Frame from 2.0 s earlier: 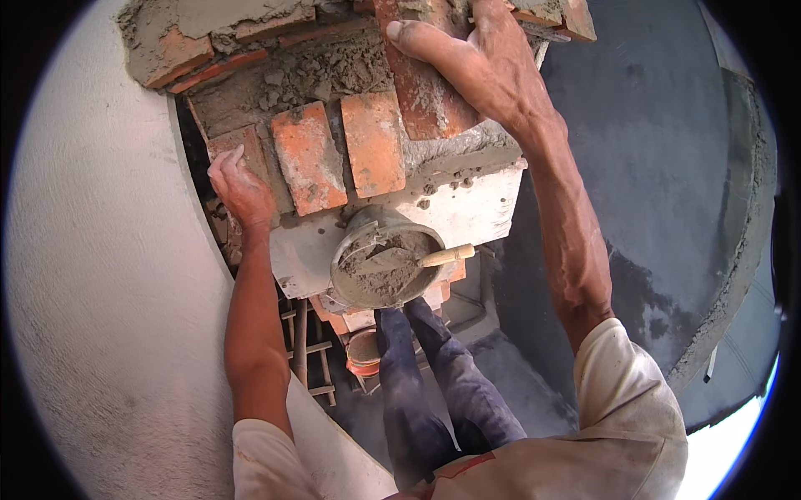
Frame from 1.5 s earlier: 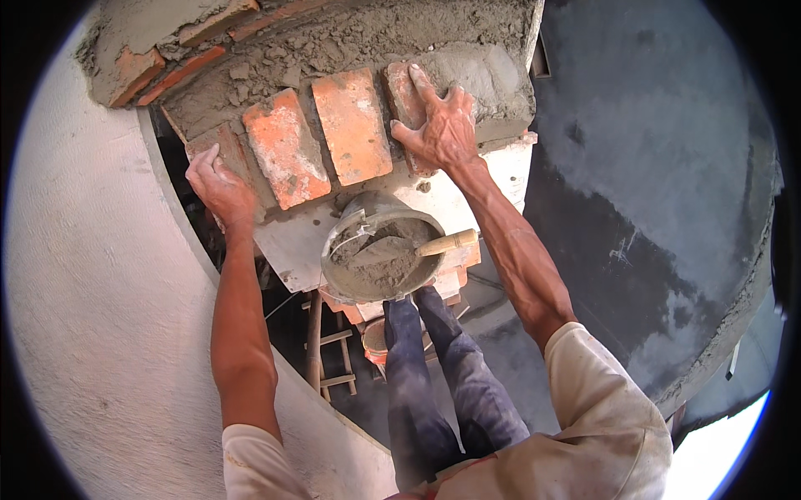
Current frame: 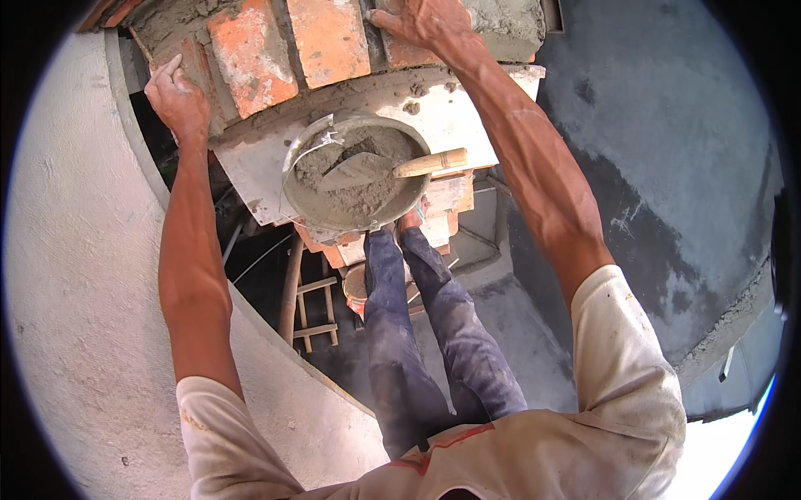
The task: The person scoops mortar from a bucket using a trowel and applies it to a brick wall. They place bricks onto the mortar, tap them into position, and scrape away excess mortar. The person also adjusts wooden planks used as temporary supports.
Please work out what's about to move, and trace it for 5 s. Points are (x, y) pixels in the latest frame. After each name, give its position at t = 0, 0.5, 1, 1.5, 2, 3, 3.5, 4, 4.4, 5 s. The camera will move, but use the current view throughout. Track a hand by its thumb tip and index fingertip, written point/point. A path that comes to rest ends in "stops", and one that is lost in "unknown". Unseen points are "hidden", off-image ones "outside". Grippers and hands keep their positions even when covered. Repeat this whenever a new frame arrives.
red brick with grey and white patches: (407, 31) (397, 11) (398, 13) (399, 10) stops
mortar-stained red brick: hidden hidden hidden hidden hidden hidden hidden (754, 306) (620, 29) (589, 23)
left hand: (180, 70)/(179, 54) (176, 76)/(173, 62) (320, 82)/(315, 29) (333, 82)/(328, 30) (386, 255)/(350, 218) (335, 365)/(312, 348) (356, 366)/(346, 347) (396, 349)/(351, 320) (383, 336)/(333, 311) (381, 341)/(337, 312)
right hand: (374, 16)/outside (367, 15)/outside (368, 20)/outside (369, 18)/outside (475, 310)/(498, 268) unknown

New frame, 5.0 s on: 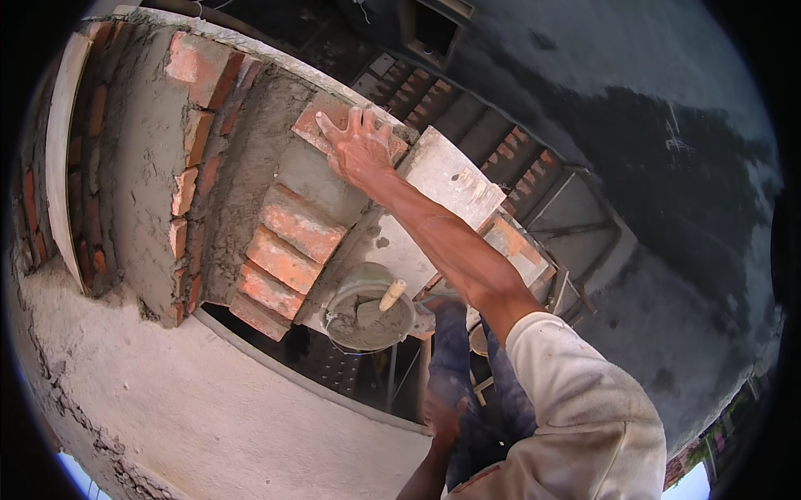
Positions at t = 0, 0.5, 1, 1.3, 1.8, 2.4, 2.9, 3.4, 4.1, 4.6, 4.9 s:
mortar-stained red brick: (348, 134) (352, 138) (351, 135) (347, 133) (345, 144) (339, 147) (346, 147) stops
pitted orange-red brick: outside outside outside outside outside outside outside outside outside (335, 473) (352, 246)
left hand: (466, 400)/(422, 390) (461, 401)/(419, 389) (465, 397)/(422, 388) (468, 395)/(425, 387) (473, 388)/(431, 383) (485, 385)/(441, 383) (456, 395)/(436, 376) (405, 417)/(398, 406) (434, 416)/(433, 406) (431, 421)/(433, 411) (457, 401)/(434, 391)
right hand: (335, 159)/(324, 117) (335, 150)/(324, 121) (337, 158)/(330, 124) (339, 158)/(330, 123) (349, 164)/(334, 123) (349, 158)/(329, 113) (496, 382)/(488, 359) outside outside (320, 490)/(294, 420) (349, 266)/(338, 202)

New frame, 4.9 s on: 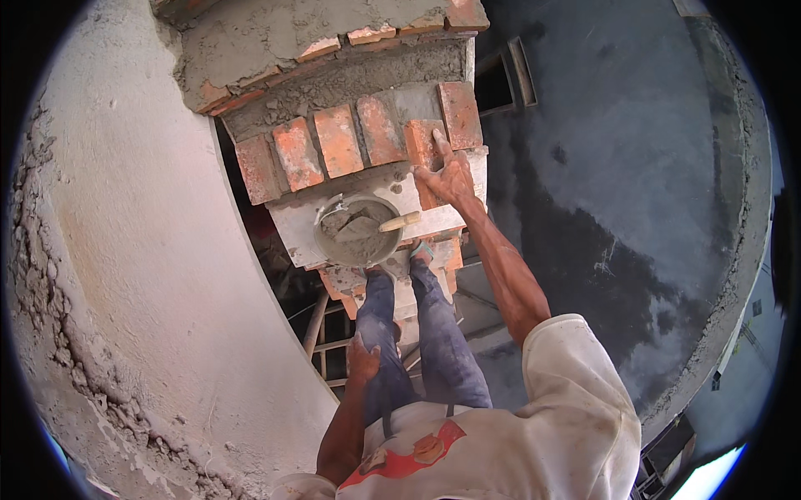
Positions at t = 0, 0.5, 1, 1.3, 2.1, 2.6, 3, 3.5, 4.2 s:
pitted orange-red brick: (429, 162) (422, 118) (421, 116) (418, 115) (419, 119) stops
left hand: (375, 348)/(355, 331) (384, 342)/(359, 328) (385, 341)/(359, 328) (385, 342)/(360, 329) (383, 341)/(359, 326) (379, 340)/(356, 326) (383, 342)/(359, 328) (390, 339)/(366, 329) (310, 232)/(317, 232)
right hand: (417, 173)/(440, 133) (407, 126)/(423, 95) (407, 123)/(422, 94) (409, 122)/(410, 99) (410, 109)/(407, 87) (395, 105)/(394, 84) (396, 109)/(394, 89) (396, 150)/(392, 125) (406, 244)/(408, 232)

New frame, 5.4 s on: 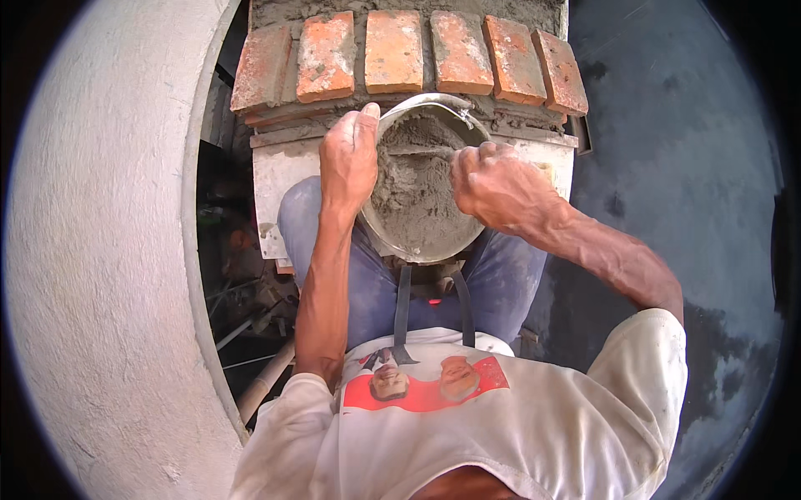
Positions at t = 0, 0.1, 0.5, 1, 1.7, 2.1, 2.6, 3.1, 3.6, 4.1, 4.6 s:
grey mortar bucket: (423, 179) (426, 180) (432, 184) (417, 180) (401, 189) (400, 188) (403, 188) (400, 190) (399, 190) (398, 192) (409, 193)
wooden-handled trowel: (444, 154) (447, 164) (462, 233) (446, 229) outside (380, 1) (299, 15) outside (349, 17) (489, 163) (446, 231)
left hand: (368, 112)/(370, 136) (372, 109)/(373, 133) (361, 129)/(369, 153) (321, 149)/(341, 155) (313, 168)/(330, 175) (320, 167)/(334, 174) (322, 169)/(336, 173) (320, 173)/(334, 179) (322, 169)/(335, 176) (318, 171)/(341, 180) (337, 169)/(357, 184)
right hand: (483, 175)/(485, 162) (484, 195)/(483, 178) (468, 247)/(479, 242) (451, 244)/(469, 263) outside outside/(413, 3) (305, 16)/(322, 27) (338, 1)/outside (364, 15)/(392, 23) (518, 181)/(534, 164) (455, 246)/(472, 235)

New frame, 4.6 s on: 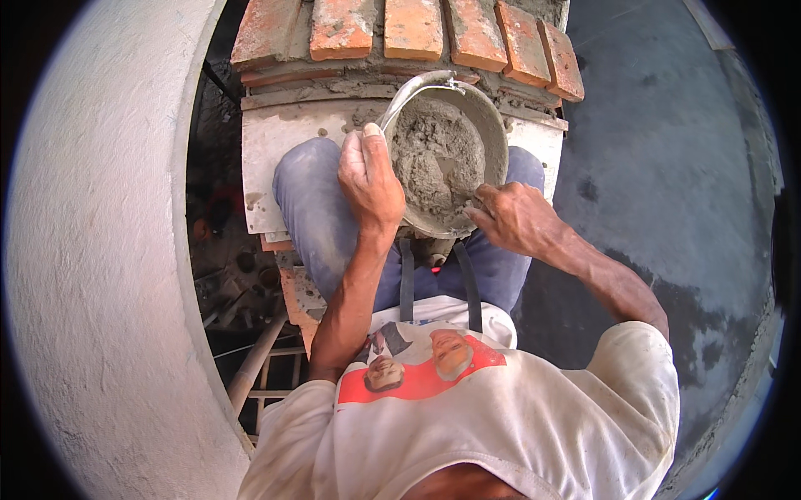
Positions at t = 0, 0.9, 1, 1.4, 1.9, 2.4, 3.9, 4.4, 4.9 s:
grey mortar bucket: (441, 157) (410, 165) (420, 162) stops
wooden-handled trowel: (466, 197) (322, 26) outside (371, 23) outside (413, 53) (437, 58) (434, 9) (405, 27)
left hand: (366, 128)/(379, 147) (326, 157)/(339, 164) (328, 157)/(342, 164) (332, 159)/(341, 166) (332, 161)/(344, 168) (322, 160)/(337, 163) (322, 172)/(327, 166) (323, 175)/(332, 171) (329, 177)/(332, 171)
right hand: (477, 211)/(488, 201) (351, 5)/(347, 26) outside/(366, 20) (385, 16)/(419, 27) outside (436, 50)/(440, 40) (457, 66)/(457, 100) (448, 7)/(450, 23) (419, 24)/(422, 37)

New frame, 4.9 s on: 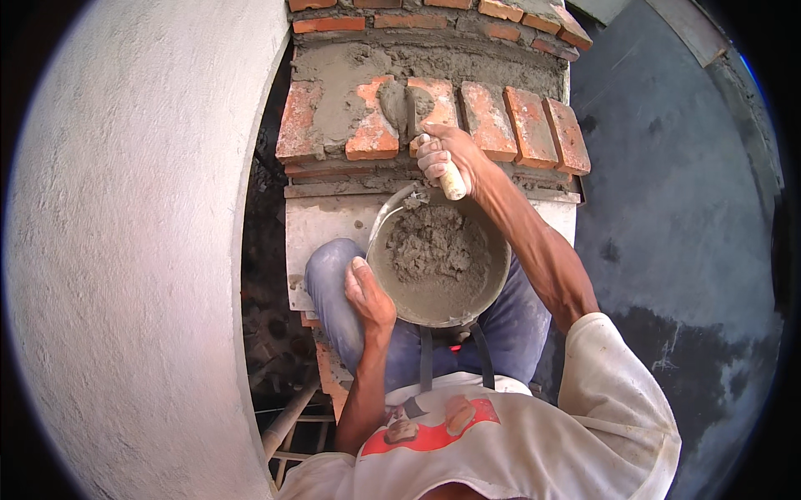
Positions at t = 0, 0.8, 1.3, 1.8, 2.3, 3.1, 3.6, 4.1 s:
wooden-handled trowel: (419, 131) (429, 71) (406, 91) (441, 76) (540, 196) (471, 288) (497, 86) (428, 85)
left hand: (361, 266)/(364, 261) (357, 268)/(367, 268) (354, 267)/(369, 271) (357, 266)/(368, 265) (362, 235)/(376, 244) (364, 216)/(376, 232) (347, 229)/(361, 236) (350, 237)/(362, 244)
right hand: (431, 126)/(433, 140) (440, 73)/(457, 84) (420, 93)/(433, 91) (452, 77)/(467, 90) (552, 220)/(560, 208) (481, 302)/(483, 293) (510, 102)/(518, 100) (433, 88)/(437, 105)

